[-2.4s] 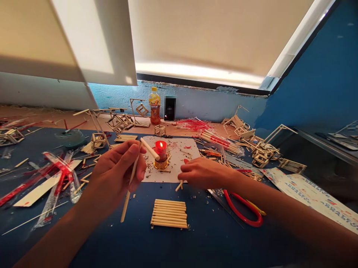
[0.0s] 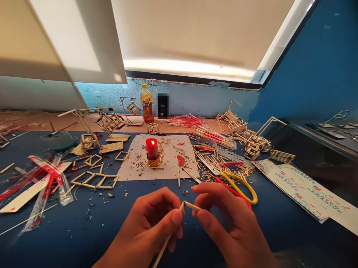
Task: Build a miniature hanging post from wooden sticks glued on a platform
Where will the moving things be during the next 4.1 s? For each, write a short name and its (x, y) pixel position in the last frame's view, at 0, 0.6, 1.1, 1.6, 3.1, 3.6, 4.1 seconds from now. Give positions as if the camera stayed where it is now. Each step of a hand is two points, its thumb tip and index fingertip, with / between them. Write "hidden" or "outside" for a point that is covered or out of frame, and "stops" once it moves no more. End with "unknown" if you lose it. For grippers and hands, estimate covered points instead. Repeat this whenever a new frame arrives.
L-shaped wooden stick post: (167, 240) (171, 244) (172, 233) (96, 218) hidden hidden (116, 202)
left hand: (187, 209)/(182, 220) (177, 207)/(183, 219) (174, 229)/(186, 229) (113, 185)/(114, 175) unknown
right hand: (198, 213)/(193, 194) (191, 224)/(187, 212) (185, 234)/(181, 212) (211, 157)/(208, 157) (202, 159)/(185, 164) (206, 153)/(191, 153) (198, 158)/(185, 156)

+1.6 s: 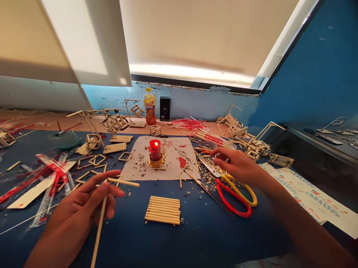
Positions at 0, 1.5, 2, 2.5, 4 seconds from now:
L-shaped wooden stick post: (102, 214) hidden hidden (122, 199) (203, 179)
right hand: (212, 159)/(209, 159) (203, 161)/(186, 166) (208, 156)/(192, 156) (199, 160)/(187, 157) (211, 169)/(207, 170)

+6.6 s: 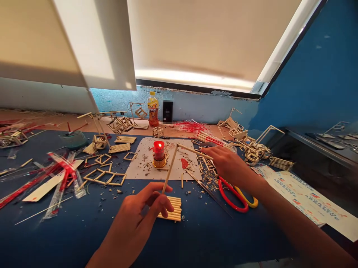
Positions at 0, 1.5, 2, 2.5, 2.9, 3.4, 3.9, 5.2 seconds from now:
L-shaped wooden stick post: (171, 167) (193, 258) (148, 194) (129, 177) (113, 201) stops
red and yellow scissors: (230, 189) (230, 189) (230, 189) (230, 189) (230, 189) (226, 178) (229, 179) (218, 200)
short wooden stick: hidden hidden hidden hidden (195, 204) (193, 230) (180, 212) (192, 182)
right hand: (209, 158)/(200, 153) (193, 261)/(202, 254) (209, 168)/(204, 163) (202, 163)/(198, 158) (197, 202)/(198, 189) (228, 183)/(231, 172) (232, 187)/(231, 170) (211, 182)/(198, 183)

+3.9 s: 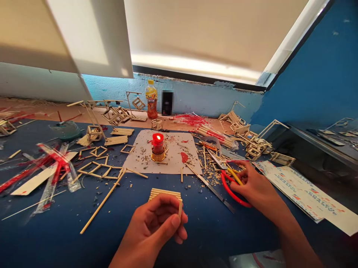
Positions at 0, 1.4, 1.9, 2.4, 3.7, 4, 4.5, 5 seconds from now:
red and yellow scissors: (229, 174) (220, 197) hidden hidden (217, 201) (221, 205) (220, 205) (223, 204)
short wooden stick: (181, 208) (195, 179) (200, 181) (197, 176) (208, 174) (212, 174) (216, 175) (216, 171)
left hand: (183, 209)/(181, 210) (201, 185)/(195, 185) (202, 190)/(201, 198) (198, 185)/(197, 193) (202, 178)/(205, 185) (201, 181)/(202, 197) (174, 186)/(195, 207) (200, 178)/(204, 189)
right hand: (232, 182)/(232, 165) (213, 178)/(199, 178) unknown

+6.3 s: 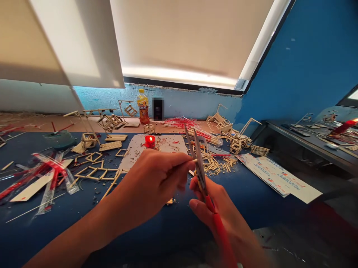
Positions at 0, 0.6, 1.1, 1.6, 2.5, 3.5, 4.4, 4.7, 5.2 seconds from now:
red and yellow scissors: (203, 186) (204, 188) (201, 186) (205, 189) (203, 194) (205, 195) (208, 193) stops
short wooden stick: (194, 161) (198, 162) (194, 160) (197, 164) (196, 169) (198, 169) (200, 171) (198, 170) (199, 174)
left hand: (190, 164)/(186, 184) (187, 171)/(192, 172) (190, 162)/(189, 184) (184, 175)/(195, 182) (191, 176)/(192, 189) (177, 181)/(195, 175) (184, 178)/(194, 193) (191, 173)/(191, 195) (179, 181)/(191, 201)
right hand: (188, 197)/(188, 185) (196, 200)/(192, 188) (188, 194)/(188, 188) (193, 203)/(188, 180) (191, 207)/(189, 183) (195, 207)/(190, 198) (199, 207)/(194, 193) (196, 202)/(195, 194) (195, 210)/(194, 190)

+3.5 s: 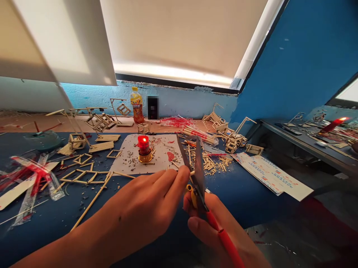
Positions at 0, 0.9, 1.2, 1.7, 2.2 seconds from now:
left hand: (168, 187)/(189, 179) (176, 183)/(188, 199) (185, 177)/(184, 201) (171, 187)/(184, 208) (169, 185)/(181, 199)
right hand: (189, 213)/(184, 202) (192, 214)/(189, 197) (190, 208)/(190, 197) (189, 217)/(189, 194) (190, 217)/(187, 215)

